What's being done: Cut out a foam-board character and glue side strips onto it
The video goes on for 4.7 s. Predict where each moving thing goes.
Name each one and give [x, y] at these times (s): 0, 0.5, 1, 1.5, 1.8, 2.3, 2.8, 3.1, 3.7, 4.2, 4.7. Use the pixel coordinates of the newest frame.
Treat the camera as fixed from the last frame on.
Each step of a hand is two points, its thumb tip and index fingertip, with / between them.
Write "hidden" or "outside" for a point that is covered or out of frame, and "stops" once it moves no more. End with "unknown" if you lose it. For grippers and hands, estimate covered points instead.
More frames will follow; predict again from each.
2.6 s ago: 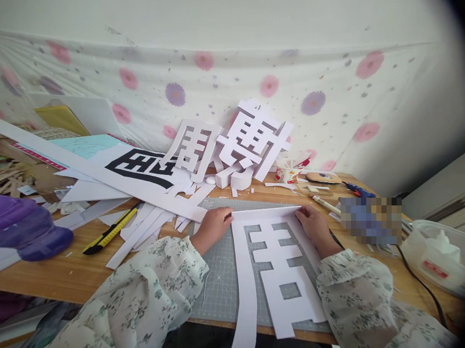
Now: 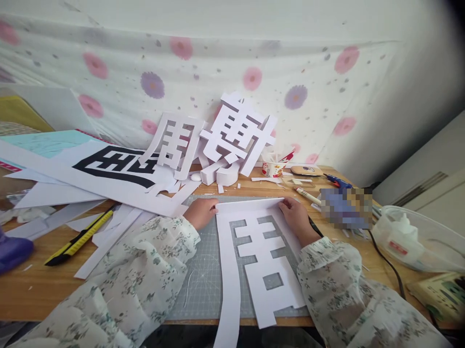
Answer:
right hand: [280, 203]/[278, 205] [282, 204]/[278, 201] [280, 205]/[279, 201] [280, 206]/[277, 201] [279, 206]/[276, 202] [280, 206]/[277, 203] [280, 206]/[277, 203] [280, 206]/[277, 205] [318, 215]/[312, 205] [366, 242]/[369, 230] [332, 215]/[347, 207]

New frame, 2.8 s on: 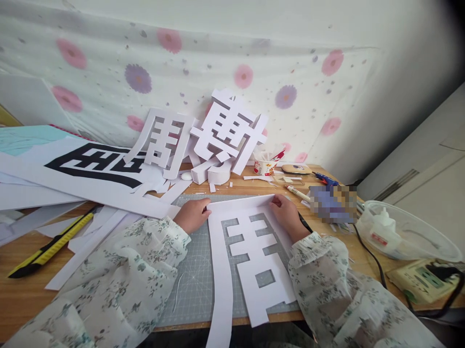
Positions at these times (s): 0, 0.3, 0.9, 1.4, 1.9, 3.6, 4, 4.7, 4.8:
white foam-board side strip: [240, 203] [242, 203] [241, 203] [241, 201] [241, 200] [246, 204] [243, 198] [228, 180] [228, 180]
blue hot glue gun: [325, 180] [325, 180] [325, 180] [325, 180] [325, 180] hidden [330, 161] [296, 182] [295, 184]
left hand: [208, 210]/[209, 213] [206, 209]/[207, 213] [214, 209]/[212, 212] [214, 207]/[211, 211] [215, 208]/[212, 211] [219, 214]/[216, 211] [220, 210]/[216, 208] [222, 204]/[220, 209] [222, 202]/[221, 208]
right hand: [272, 203]/[269, 201] [272, 204]/[269, 203] [308, 211]/[302, 201] [351, 235]/[354, 224] [321, 211]/[334, 203] unknown

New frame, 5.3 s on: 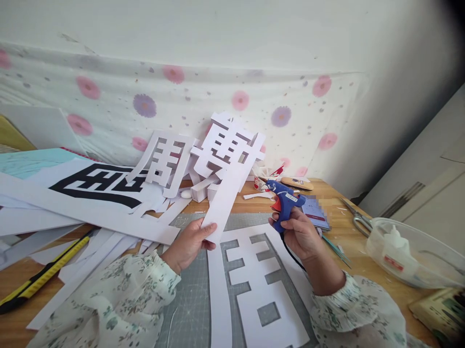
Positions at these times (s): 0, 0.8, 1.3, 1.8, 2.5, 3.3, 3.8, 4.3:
white foam-board side strip: [224, 202] [215, 221] [215, 221] [215, 221] [215, 221] [216, 220] [217, 215] [217, 215]
blue hot glue gun: [285, 198] [281, 201] [281, 203] [285, 202] [286, 203] [277, 211] [258, 223] [259, 224]
right hand: [280, 224]/[282, 208] [278, 212]/[283, 211] [280, 213]/[286, 212] [280, 213]/[285, 210] [280, 208]/[282, 208] [268, 220]/[267, 217] [249, 235]/[247, 232] [248, 233]/[246, 230]

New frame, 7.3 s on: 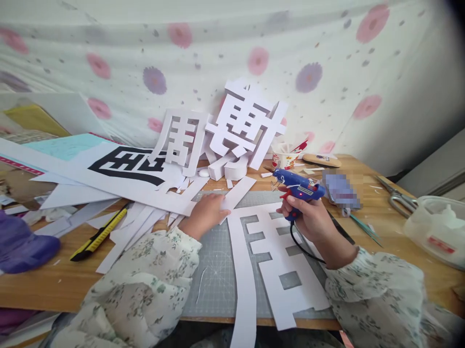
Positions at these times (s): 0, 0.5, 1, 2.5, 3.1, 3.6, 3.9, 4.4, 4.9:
white foam-board side strip: hidden [228, 212] [244, 207] [248, 212] stops
blue hot glue gun: [298, 187] [289, 199] [314, 190] [321, 191] stops
right hand: [286, 196]/[282, 190] [275, 211]/[275, 208] [294, 197]/[293, 197] [296, 196]/[299, 200] [297, 196]/[298, 200] [299, 195]/[300, 198] [298, 195]/[300, 198] [297, 197]/[300, 201] [296, 197]/[300, 202]

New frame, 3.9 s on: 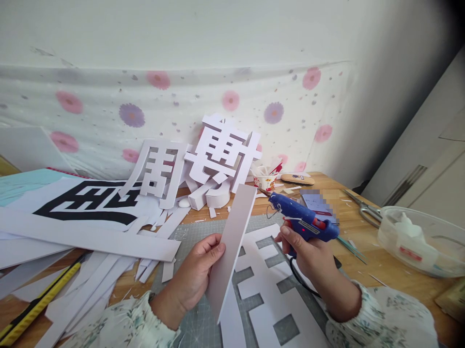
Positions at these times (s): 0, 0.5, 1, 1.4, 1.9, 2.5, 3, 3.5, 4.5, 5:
white foam-board side strip: [231, 249] [230, 250] [230, 250] [230, 251] [231, 251] [231, 251] [223, 243] stops
blue hot glue gun: [302, 217] [301, 218] [302, 218] [301, 218] [301, 219] [303, 218] [295, 208] [286, 209] stops
left hand: [230, 242]/[233, 242] [230, 242]/[233, 243] [230, 243]/[232, 246] [230, 243]/[233, 245] [229, 242]/[232, 245] [229, 243]/[232, 245] [224, 237]/[223, 237] stops
right hand: [280, 225]/[283, 227] [279, 227]/[283, 229] [277, 227]/[283, 231] [277, 227]/[282, 232] [277, 227]/[282, 232] [278, 226]/[283, 232] [285, 232]/[281, 217] [282, 212]/[274, 213] [278, 234]/[274, 216] [286, 244]/[275, 218]

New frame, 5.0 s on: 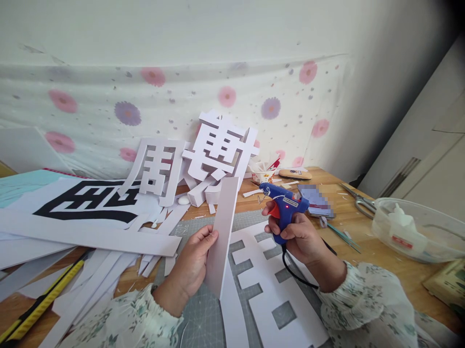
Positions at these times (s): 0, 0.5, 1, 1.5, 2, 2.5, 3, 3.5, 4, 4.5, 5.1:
white foam-board side strip: [222, 237] [222, 244] [237, 221] stops
blue hot glue gun: [284, 203] [279, 207] [248, 236] [252, 231] [251, 232] [249, 236] stops
left hand: [221, 229]/[219, 230] [215, 233]/[219, 229] [234, 237]/[233, 239] [228, 241]/[231, 250] [221, 232]/[224, 237] [221, 231]/[225, 234] [221, 233]/[225, 238] [216, 232]/[221, 237] stops
right hand: [283, 236]/[272, 211] [271, 234]/[266, 216] [242, 262]/[235, 248] [245, 257]/[241, 241] [243, 261]/[240, 243] [240, 263]/[236, 246] [239, 266]/[236, 251] [239, 266]/[236, 246] [240, 268]/[235, 252] [244, 269]/[236, 254] [244, 271]/[237, 254]

